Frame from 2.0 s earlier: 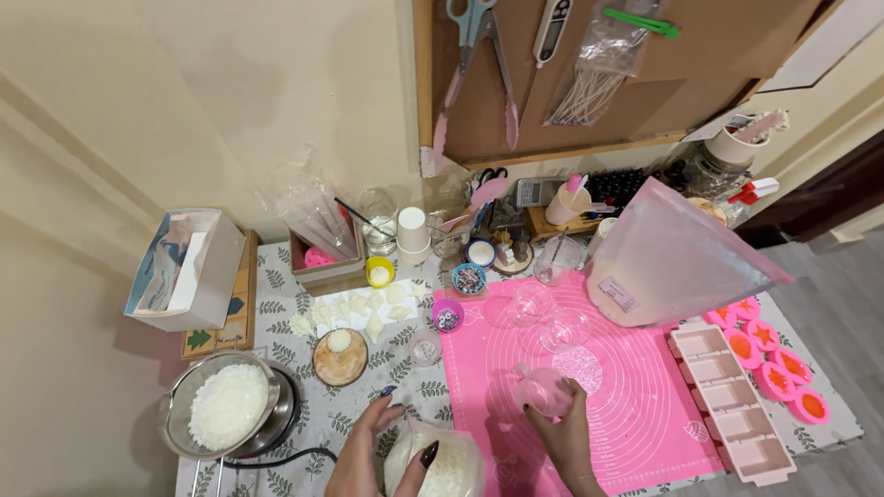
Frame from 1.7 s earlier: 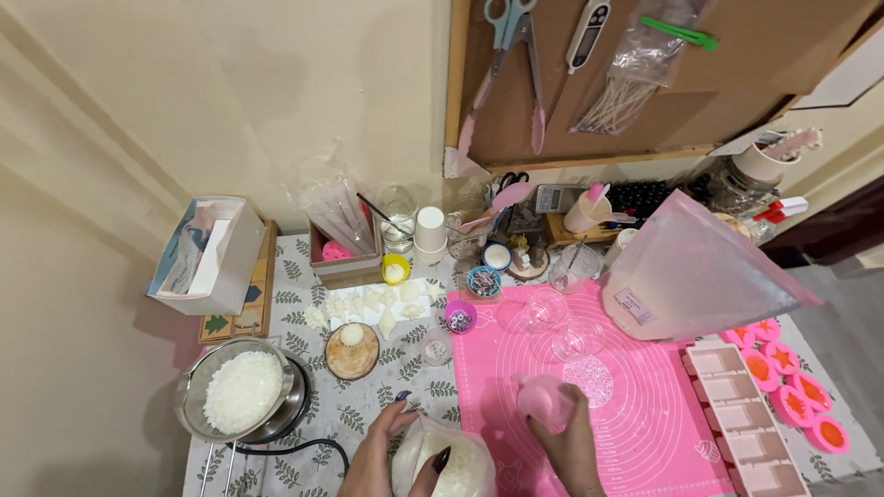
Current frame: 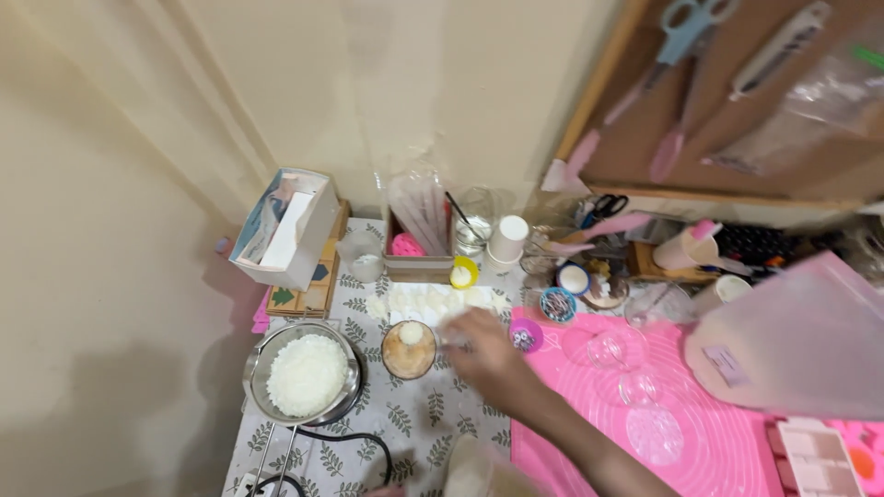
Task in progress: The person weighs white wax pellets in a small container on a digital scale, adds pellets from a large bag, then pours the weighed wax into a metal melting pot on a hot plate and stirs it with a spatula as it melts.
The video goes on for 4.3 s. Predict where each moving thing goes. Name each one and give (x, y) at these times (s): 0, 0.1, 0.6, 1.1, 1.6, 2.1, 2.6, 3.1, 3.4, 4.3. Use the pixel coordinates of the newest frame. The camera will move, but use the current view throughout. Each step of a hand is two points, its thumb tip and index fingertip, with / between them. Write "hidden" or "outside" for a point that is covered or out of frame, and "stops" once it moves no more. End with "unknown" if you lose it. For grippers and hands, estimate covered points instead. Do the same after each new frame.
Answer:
right hand: (446, 355)/(444, 331) (534, 382)/(531, 371) outside/(590, 487) outside/(540, 489) (585, 481)/(551, 460) outside/(515, 459) (538, 472)/(511, 449) (497, 440)/(484, 440) (516, 452)/(487, 446) outside

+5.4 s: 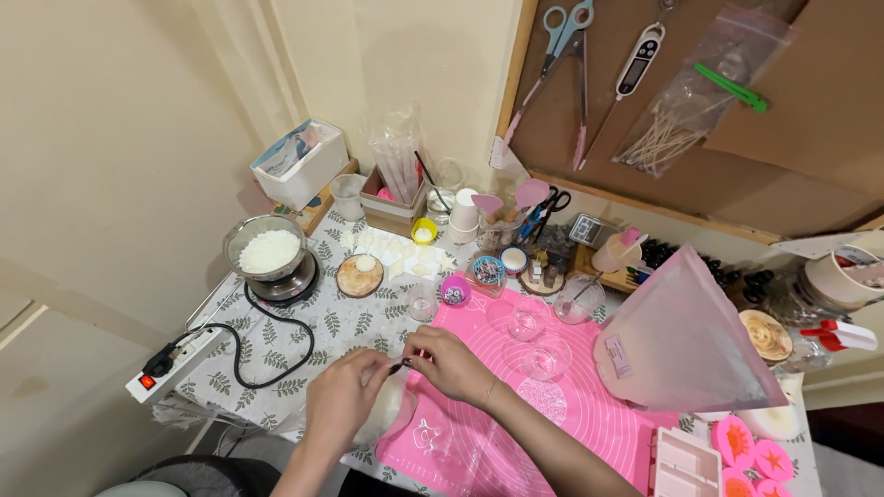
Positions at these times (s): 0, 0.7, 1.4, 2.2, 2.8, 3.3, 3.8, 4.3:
clear zip bag of white wax pellets: (385, 409) (359, 411) (354, 408) (362, 406) (373, 412) (376, 412) (365, 408) (349, 411)
left hand: (386, 369)/(383, 366) (328, 397)/(322, 398) (277, 420)/(273, 414) (342, 382)/(341, 376) (382, 368)/(381, 361) (384, 367)/(380, 362) (329, 396)/(325, 390) (252, 443)/(248, 432)

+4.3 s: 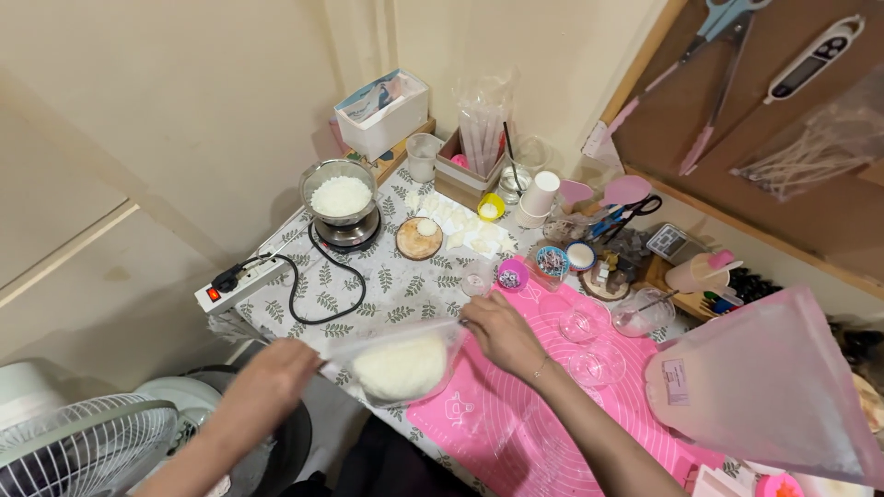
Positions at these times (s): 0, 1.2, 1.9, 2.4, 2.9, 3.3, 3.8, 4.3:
translucent plastic measuring cup: (423, 156) (423, 156) (423, 156) (423, 156) (408, 154) (360, 103) (360, 98) (316, 112)
clear zip bag of white wax pellets: (401, 364) outside (416, 25) (422, 27) (422, 48) (425, 102) (417, 101) (431, 80)
left hand: (309, 370)/(307, 359) (323, 90)/(319, 93) (342, 127)/(344, 112) (390, 130)/(396, 109) (388, 147)/(401, 122) (339, 97)/(367, 65) (341, 99)/(359, 57) (300, 124)/(316, 71)
right hand: (471, 326)/(468, 322) outside (447, 2)/(447, 1) (451, 1)/outside (451, 23)/(452, 19) (451, 84)/(453, 81) (437, 90)/(439, 91) (424, 85)/(425, 83)

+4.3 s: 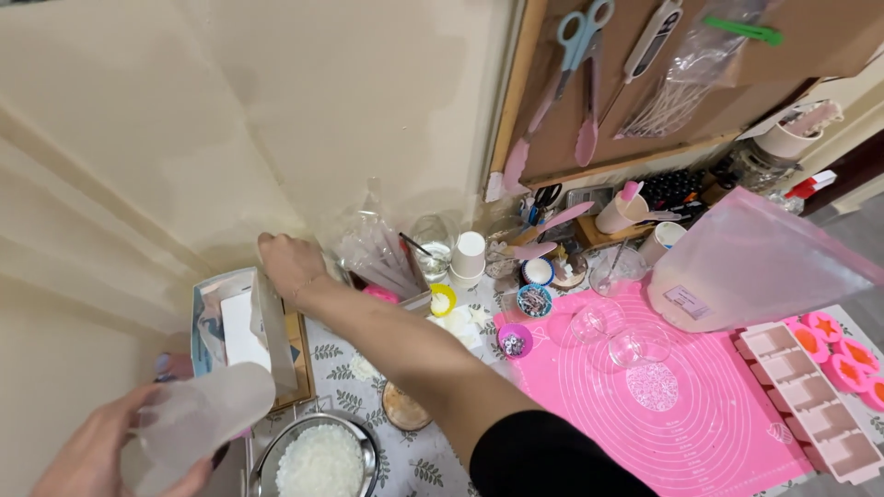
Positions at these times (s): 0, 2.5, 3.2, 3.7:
translucent plastic measuring cup: (200, 418) hidden (707, 391) (707, 391)
clear zip bag of white wax pellets: (282, 246) (320, 270) stops
large frosted pouch with silver back: (749, 266) outside (535, 460) (514, 447)
left hand: (202, 458)/(153, 384) outside/(548, 496) (466, 460)/(477, 493) outside
right hand: (278, 257)/(275, 251) (661, 464)/(631, 464) (590, 432)/(577, 429) (582, 416)/(569, 412)

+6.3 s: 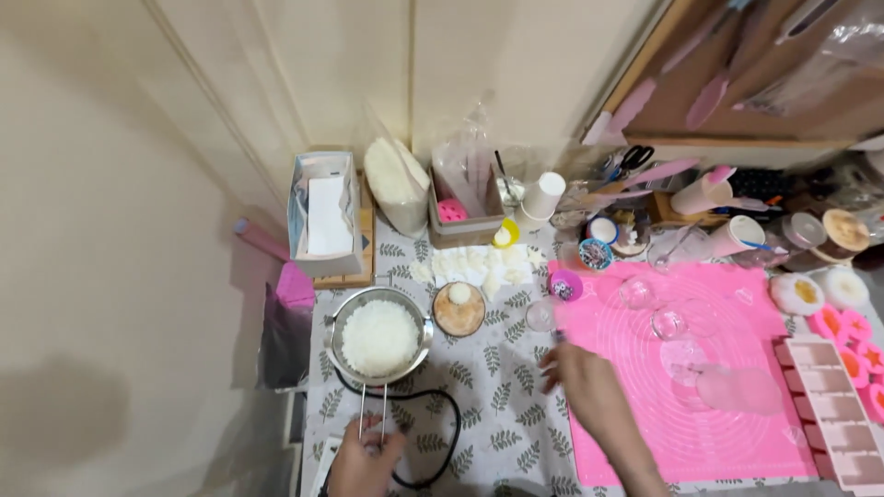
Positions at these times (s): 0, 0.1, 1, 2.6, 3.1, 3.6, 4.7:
pink spatula with wooden handle: (633, 179) (633, 179) (633, 179) (631, 185) (616, 190) (699, 163) (452, 281)
metal melting pot with wire handle: (378, 334) (382, 341) (397, 358) (372, 337) (373, 344) (374, 351) (369, 363)
left hand: (401, 437)/(378, 422) (394, 426)/(396, 425) (391, 432)/(385, 451) (370, 418)/(339, 403) unknown
right hand: (570, 345)/(553, 369) (513, 375)/(511, 374) (450, 447)/(445, 441) (596, 202)/(616, 193) (611, 187)/(614, 192) (718, 176)/(709, 170) (415, 321)/(419, 317)

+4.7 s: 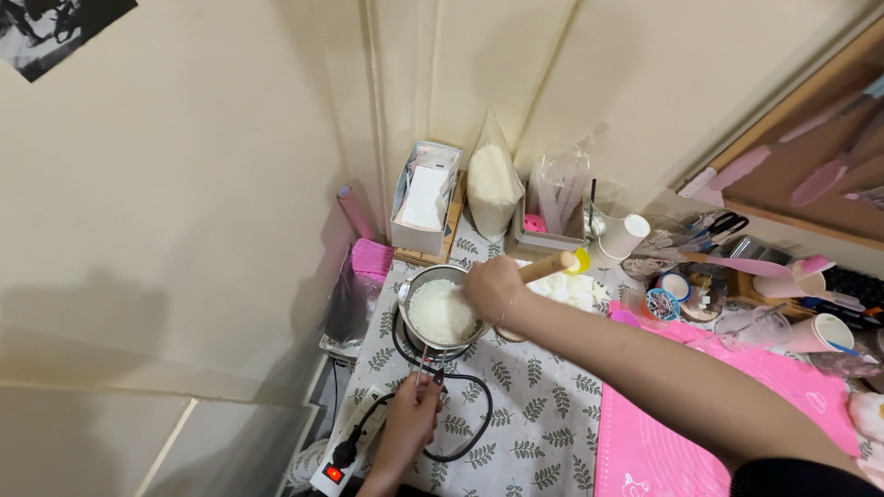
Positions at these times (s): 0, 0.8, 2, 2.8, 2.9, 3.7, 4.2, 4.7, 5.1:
pink spatula with wooden handle: (525, 275) (534, 292) (538, 301) (515, 294) (512, 296) (502, 304) (506, 305) (478, 321) (484, 313)
left hand: (438, 382)/(439, 391) (436, 384)/(438, 392) (434, 384)/(434, 394) (425, 371)/(424, 372) (420, 366)/(424, 365) (410, 358)/(420, 385) (408, 361)/(418, 383) stops
right hand: (482, 297)/(486, 296) (528, 299)/(528, 294) (521, 306)/(525, 305) (486, 296)/(483, 302) (489, 303)/(481, 302) (476, 309)/(473, 313) (486, 304)/(487, 312) (455, 320)/(455, 330) (464, 315)/(460, 321)

